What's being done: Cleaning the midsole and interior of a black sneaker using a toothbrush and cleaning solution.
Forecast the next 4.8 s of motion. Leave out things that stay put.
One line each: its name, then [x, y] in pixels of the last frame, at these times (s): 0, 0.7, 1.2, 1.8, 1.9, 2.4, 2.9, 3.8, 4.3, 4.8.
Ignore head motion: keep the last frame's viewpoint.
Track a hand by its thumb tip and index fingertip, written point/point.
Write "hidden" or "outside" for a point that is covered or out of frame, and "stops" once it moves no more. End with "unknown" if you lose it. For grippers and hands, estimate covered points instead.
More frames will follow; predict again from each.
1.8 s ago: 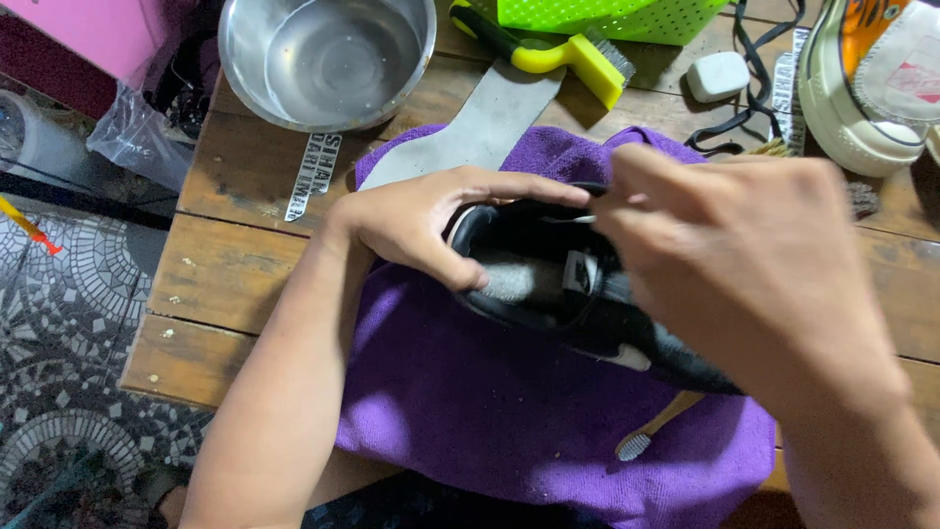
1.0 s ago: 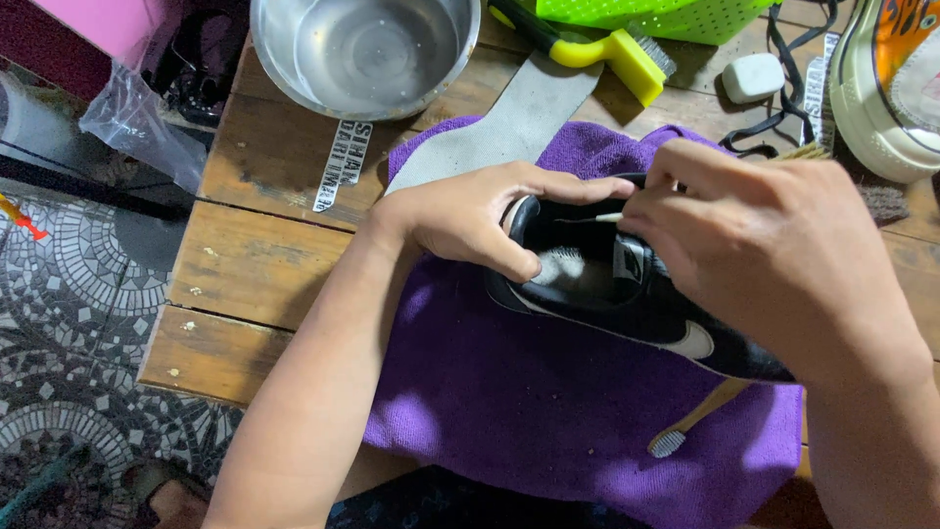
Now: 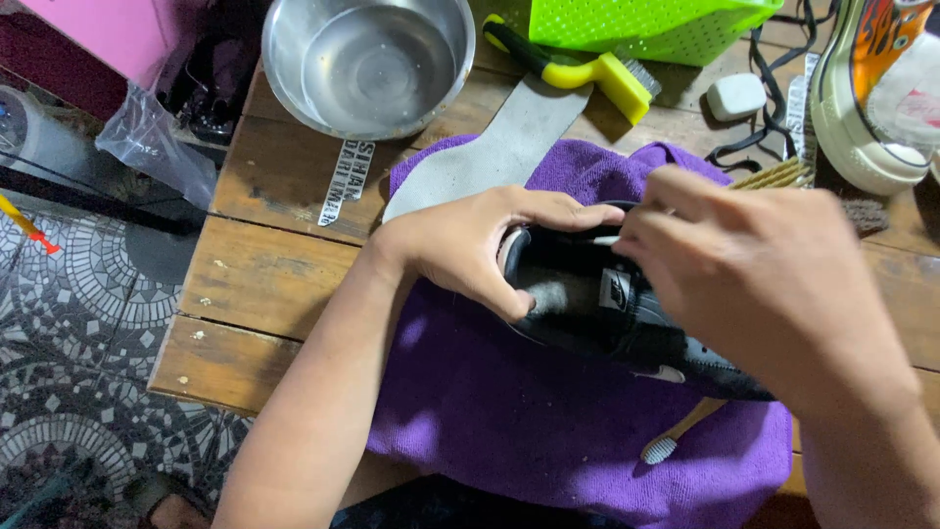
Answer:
black sneaker with white swoosh: [634, 304] [654, 298] [742, 202] [708, 181] [683, 190] [597, 225] [597, 235] [586, 229] [590, 224] [595, 224]
thin metal pick tool: [608, 241] [679, 231] [810, 218] outside outside [641, 383] [585, 372] [580, 357] [588, 366] [594, 343]
left hand: [527, 307]/[619, 217] [529, 303]/[631, 215] [581, 258]/[672, 179] [543, 259]/[648, 166] [527, 283]/[624, 183] [524, 344]/[556, 274] [527, 337]/[554, 273] [523, 337]/[560, 272] [533, 335]/[563, 273] [532, 336]/[568, 275]
right hand: [638, 233]/[665, 254] [710, 227]/[707, 237] [932, 182]/[882, 170] [936, 193]/outside [925, 195]/[938, 177] [613, 348]/[598, 315] [584, 368]/[549, 322] [627, 384]/[585, 361] [629, 388]/[593, 374] [642, 369]/[601, 351]

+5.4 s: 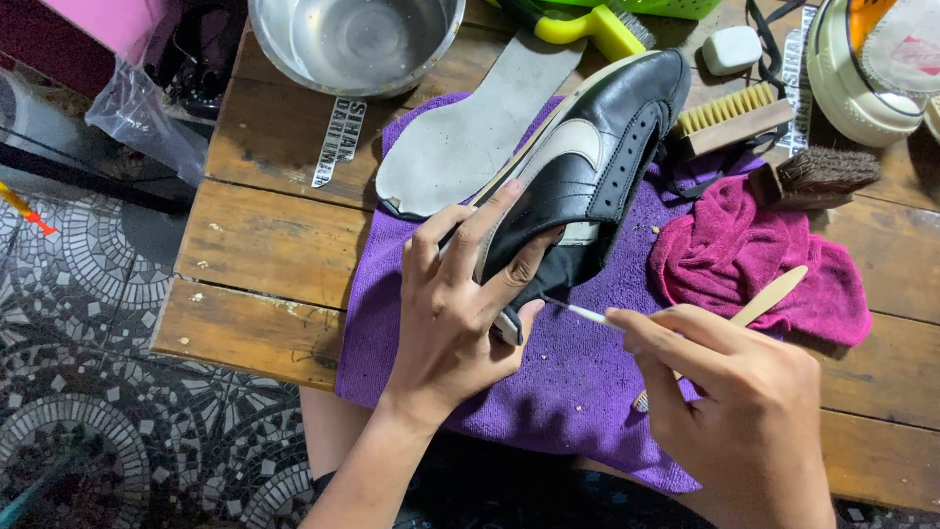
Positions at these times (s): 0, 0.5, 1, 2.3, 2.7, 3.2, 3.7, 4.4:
black sneaker with white swoosh: [583, 172] [587, 180] [581, 182] [637, 167] [629, 169] [632, 165] stops
thin metal pick tool: [596, 317] [591, 304] [584, 290] [557, 293] [566, 295] [592, 314] [565, 262] [579, 288]
left hand: [535, 289]/[561, 227] [544, 304]/[535, 204] [540, 305]/[525, 181] [549, 272]/[570, 181] [545, 264]/[574, 179] [554, 279]/[574, 188] [548, 263]/[573, 181] [544, 263]/[582, 188]
right hand: [633, 324]/[599, 313] [621, 313]/[591, 311] [614, 297]/[590, 291] [579, 313]/[554, 300] [592, 318]/[568, 307] [616, 339]/[593, 322] [590, 292]/[572, 285] [607, 305]/[585, 290]

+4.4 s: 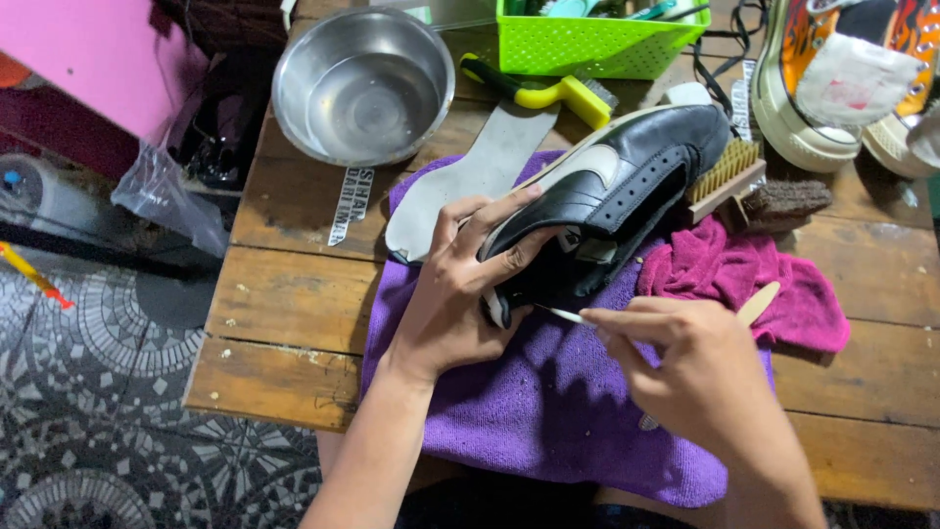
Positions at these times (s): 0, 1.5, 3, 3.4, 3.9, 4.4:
thin metal pick tool: [574, 317] [576, 325] [583, 328] [576, 336] [571, 328] [584, 335]
right hand: [600, 331]/[580, 319] [601, 346]/[586, 341] [609, 341]/[588, 331] [597, 348]/[575, 341] [587, 342]/[567, 334] [609, 360]/[577, 339]

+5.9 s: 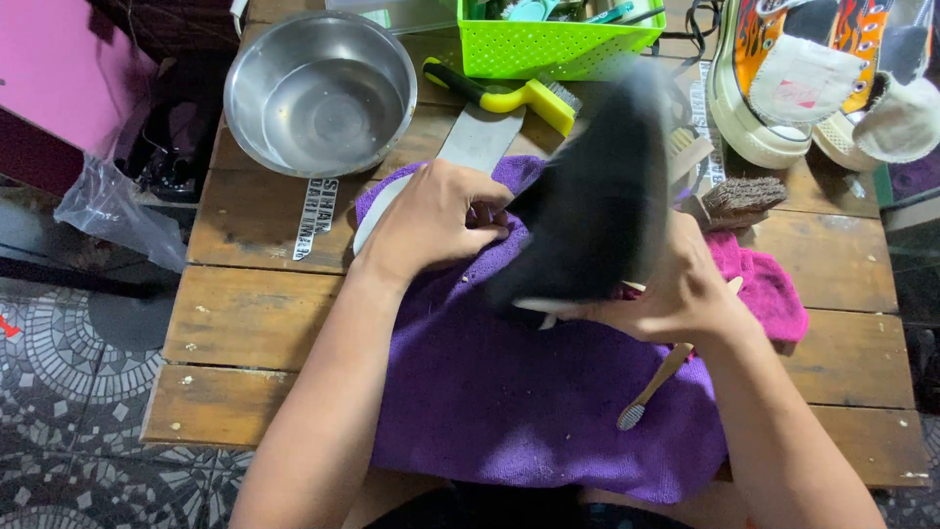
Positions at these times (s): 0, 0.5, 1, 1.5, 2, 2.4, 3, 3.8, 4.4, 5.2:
black sneaker with white swoosh: [595, 198] [684, 156] [504, 216] [547, 188] [504, 154] [543, 167] [528, 188] [519, 199] [568, 166] [530, 292]
left hand: [495, 235]/[498, 221] [408, 130]/[499, 100] [372, 178]/[426, 14] [339, 177]/[343, 179] [303, 172]/[321, 194] [329, 165]/[342, 196] [317, 175]/[311, 192] [317, 105]/[354, 13] [402, 106]/[441, 107] [544, 272]/[532, 250]
right hand: [597, 325]/[598, 275] [687, 194]/[637, 148] [589, 258]/[676, 127] [769, 239]/[870, 66] [920, 192]/[865, 66] [911, 198]/[859, 62] [919, 203]/[821, 69] [635, 276]/[717, 91] [686, 205]/[706, 100] [621, 170]/[600, 175]

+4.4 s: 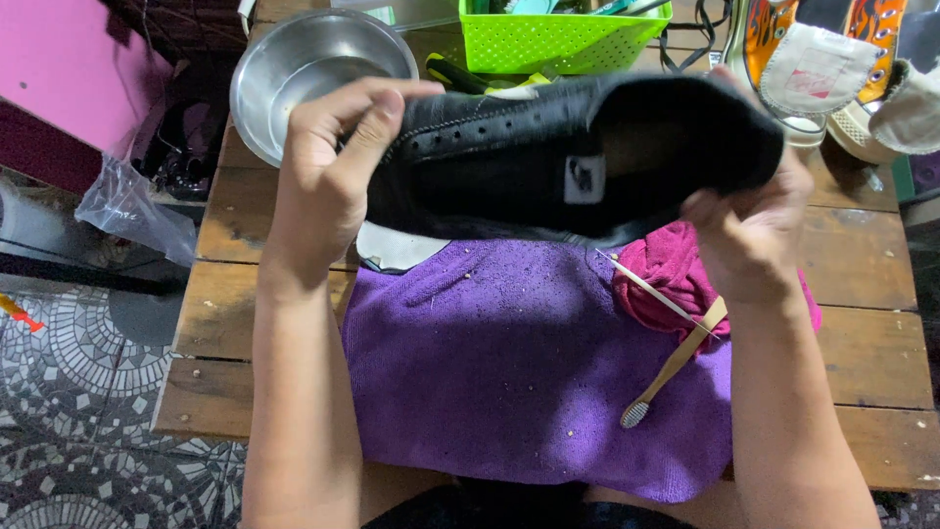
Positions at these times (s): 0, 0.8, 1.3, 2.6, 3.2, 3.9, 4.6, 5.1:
black sneaker with white swoosh: [573, 162] [535, 289] [539, 287] [510, 272] [521, 241] [519, 262] [529, 258] [534, 260]
bamboo toothbrush: [684, 351] [684, 351] [684, 351] [724, 346] [686, 175] [398, 113] [372, 112] [366, 121]
left hand: [404, 102]/[444, 103] [549, 269]/[537, 247] [599, 286]/[547, 252] [493, 221]/[510, 220] [528, 167]/[488, 202] [533, 175]/[526, 173] [536, 172]/[529, 125] [536, 172]/[522, 112]
right hand: [695, 202]/[717, 94] [629, 166]/[607, 171] [614, 271]/[635, 255] [777, 295]/[771, 296] [705, 208]/[686, 157] [431, 101]/[447, 105] [393, 113]/[443, 122] [392, 126]/[448, 138]

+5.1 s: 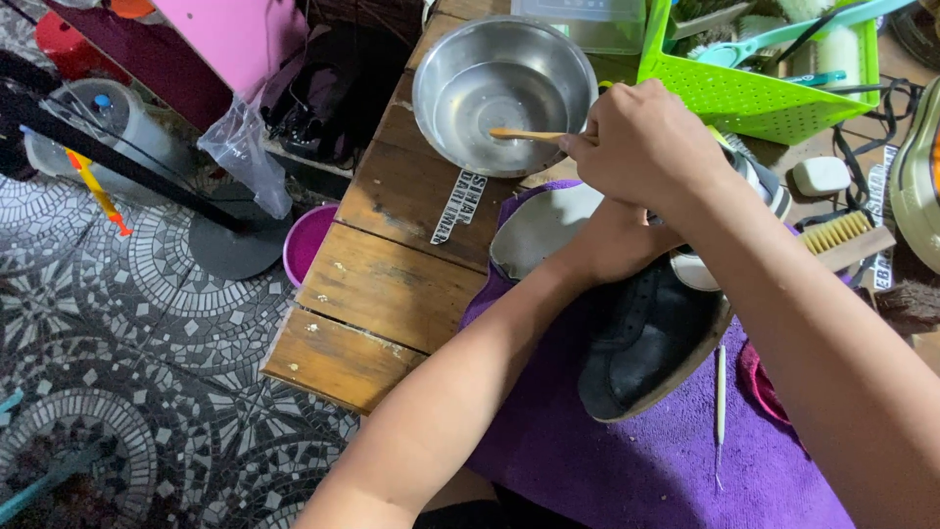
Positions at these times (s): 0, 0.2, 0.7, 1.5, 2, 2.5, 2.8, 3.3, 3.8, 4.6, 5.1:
black sneaker with white swoosh: [664, 309] [669, 302] [664, 304] [681, 317] [700, 328] [713, 312] stops
bamboo toothbrush: [560, 137] [561, 135] [579, 137] [626, 126] [645, 134] outside [866, 376] [818, 343] [784, 361] [811, 339] [793, 356]
left hand: [699, 224]/[693, 161] [700, 224]/[696, 160] [684, 228]/[695, 199] [707, 238]/[676, 235] [751, 262]/[727, 250] [742, 259]/[705, 260] [743, 261]/[723, 255] [757, 289]/[734, 259] [755, 286]/[745, 253] [751, 286]/[739, 257] [749, 283]/[734, 256]
right hand: [561, 143]/[614, 168] [563, 144]/[605, 160] [587, 147]/[618, 159] [639, 137]/[664, 156] [668, 140]/[715, 178] outside/[925, 293] [880, 307]/[912, 366] [843, 286]/[877, 345] [824, 297]/[846, 342] [849, 285]/[870, 338] [837, 297]/[869, 348]

